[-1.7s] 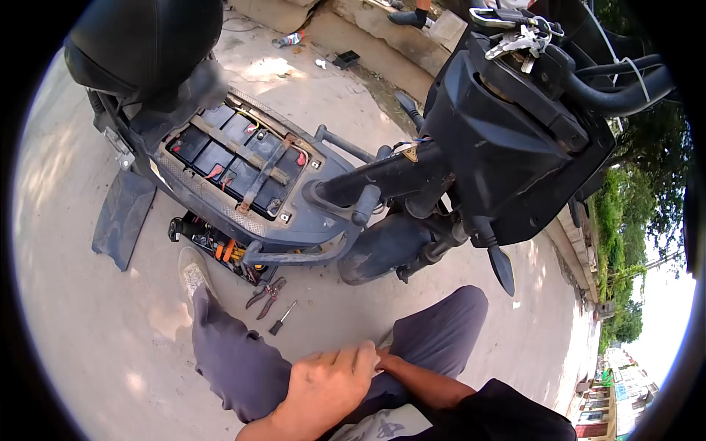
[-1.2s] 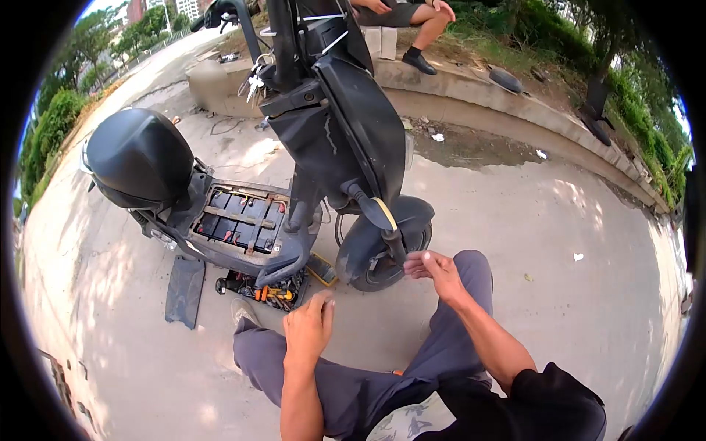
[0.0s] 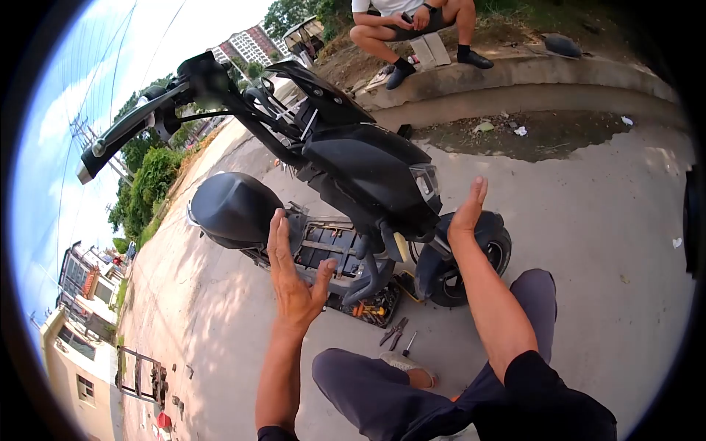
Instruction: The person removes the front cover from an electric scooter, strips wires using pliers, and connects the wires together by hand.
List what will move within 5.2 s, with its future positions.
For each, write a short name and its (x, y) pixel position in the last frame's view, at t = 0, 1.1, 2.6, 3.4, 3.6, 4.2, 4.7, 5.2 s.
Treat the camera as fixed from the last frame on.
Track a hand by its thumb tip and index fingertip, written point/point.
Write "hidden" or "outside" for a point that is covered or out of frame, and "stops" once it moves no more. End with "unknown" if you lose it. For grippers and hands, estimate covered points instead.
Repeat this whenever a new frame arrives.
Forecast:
black scooter front cover: (370, 160) (366, 151) (447, 124) (464, 115) (482, 137) (494, 152) (487, 166) (483, 167)
left hand: (332, 257)/(284, 216) (346, 180)/(309, 134) (423, 74)/(420, 65) (490, 129)/(494, 119) (523, 150)/(527, 139) (543, 189)/(545, 170) (473, 295)/(480, 285) (163, 105)/(131, 81)
right hand: (479, 178)/(481, 178) (441, 157)/(429, 167) (490, 156)/(468, 167) (500, 165)/(473, 171) (528, 161)/(508, 148) (551, 144)/(537, 160) (544, 141)/(529, 138) (548, 146)/(532, 143)

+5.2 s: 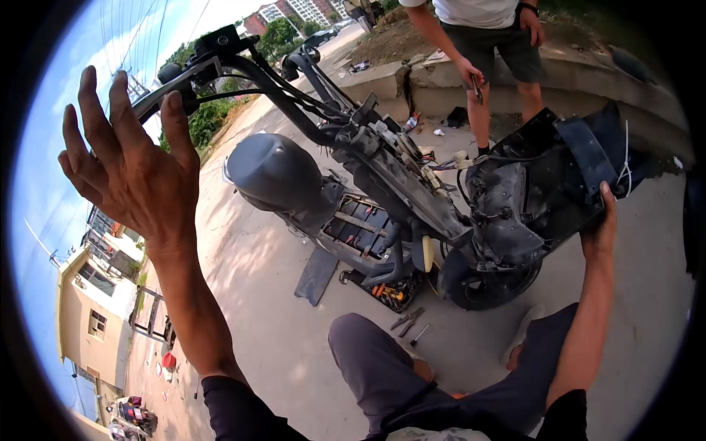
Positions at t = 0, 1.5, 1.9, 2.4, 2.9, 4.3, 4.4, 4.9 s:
black scooter front cover: (535, 187) (544, 186) (539, 192) (540, 200) (535, 175) (515, 208) (512, 202) (518, 177)
scooter handlebar and steering assembly: (375, 160) (378, 150) (414, 116) stops
left hand: (167, 95)/(128, 74) (230, 156)/(200, 148) (240, 138)/(207, 129) (400, 192)/(401, 172) (461, 190)/(453, 180) (459, 230)/(458, 230) (457, 225)/(457, 224) (449, 208)/(453, 203)
right hand: (607, 183)/(590, 171) (602, 152)/(587, 152) (600, 165)/(585, 163) (597, 166)/(583, 167) (587, 149)/(574, 156) (547, 155)/(548, 161) (548, 148)/(550, 154) (562, 137)/(560, 137)

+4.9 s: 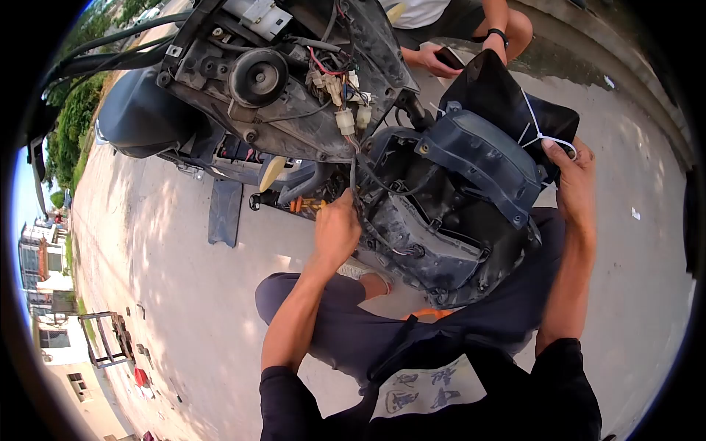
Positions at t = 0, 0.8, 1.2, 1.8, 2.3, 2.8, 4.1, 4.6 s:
black scooter front cover: (463, 198) (431, 233) (420, 241) (409, 242) (397, 245) (398, 230) stops
left hand: (351, 207)/(355, 197) (339, 208)/(348, 193) (342, 200)/(350, 187) (340, 191)/(346, 182) (335, 191)/(336, 179) (324, 208)/(322, 204) (373, 225)/(368, 229) (316, 157)/(292, 143)
right hand: (546, 142)/(541, 135) (499, 232)/(500, 210) (492, 257)/(494, 230) (479, 260)/(480, 235) (458, 262)/(469, 235) (434, 197)/(432, 190) (398, 329)/(405, 318) (397, 328)/(404, 316)

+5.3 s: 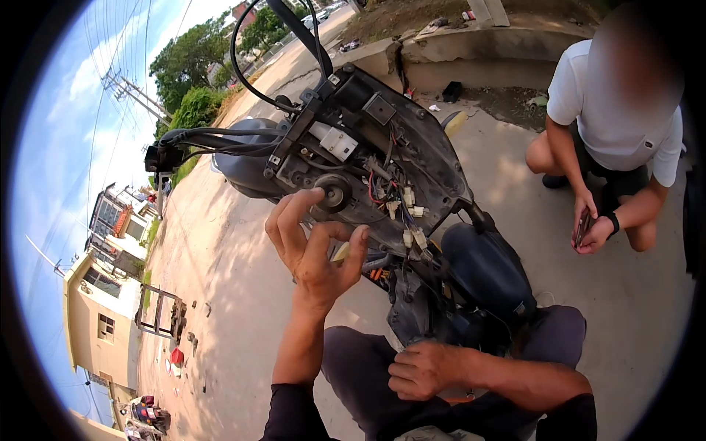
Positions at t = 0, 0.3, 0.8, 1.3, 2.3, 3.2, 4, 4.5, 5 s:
left hand: (357, 226)/(340, 232) (367, 208)/(365, 202) (371, 210)/(369, 202) (367, 206)/(369, 198) (377, 203)/(371, 194) (374, 183)/(369, 179) (369, 183)/(366, 181) (370, 178)/(364, 175) (374, 182)/(370, 179)
right hand: (398, 388)/(405, 380) (397, 384)/(405, 377) (397, 377)/(407, 371) (398, 372)/(408, 367) (406, 350)/(411, 346) (409, 339)/(417, 335) (411, 285)/(416, 282) (416, 219)/(413, 225) (396, 196)/(384, 206)

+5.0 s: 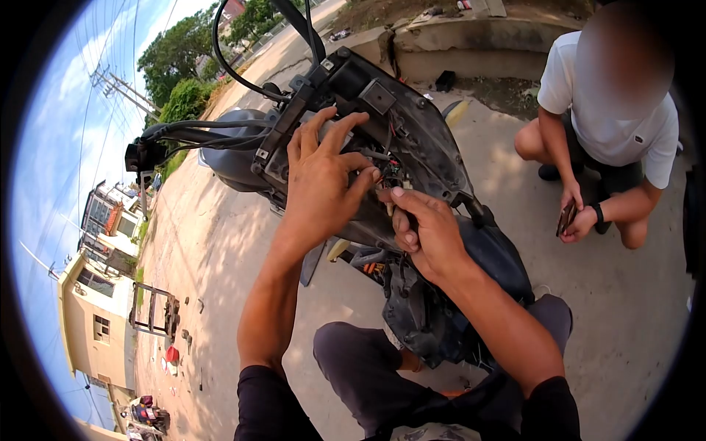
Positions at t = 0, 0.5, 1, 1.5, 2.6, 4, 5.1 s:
red wire: (377, 172) (374, 168) (369, 161) (370, 166) (364, 157) (360, 160) (369, 171)
black wire: (386, 185) (382, 185) (413, 169) (413, 164) (410, 176) (411, 182) hidden
left hand: (370, 175)/(366, 172) (369, 173)/(364, 172) (360, 162)/(359, 160) (361, 161)/(358, 162) (354, 153)/(352, 153) (353, 155)/(351, 158) (362, 167)/(358, 167)
right hand: (396, 190)/(382, 200) (388, 191)/(386, 197) (437, 181)/(429, 184) (438, 181)/(427, 180) (432, 189)/(424, 194) (429, 195)/(428, 193) (379, 207)/(372, 172)

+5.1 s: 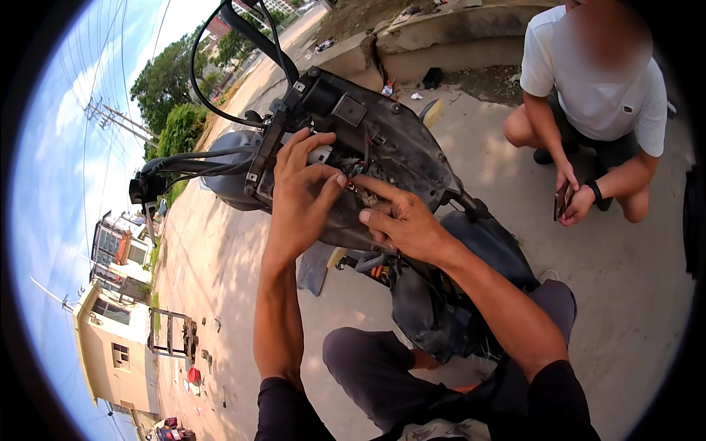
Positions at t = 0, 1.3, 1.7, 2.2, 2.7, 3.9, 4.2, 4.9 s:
red wire: (349, 182) (357, 183) (359, 179) (365, 190) (365, 188) (359, 187) (361, 183) (355, 194)
left hand: (341, 179)/(338, 179) (345, 192)/(343, 188) (346, 187)/(345, 182) (348, 202)/(349, 198) (355, 195)/(352, 185) (335, 170)/(338, 169) (328, 167)/(331, 162) (329, 175)/(324, 163)
right hand: (363, 214)/(355, 182) (358, 189)/(359, 192) (358, 184)/(358, 190) (368, 191)/(365, 189) (366, 193)/(367, 192) (373, 199)/(374, 196) (382, 196)/(379, 193) (371, 212)/(368, 207)

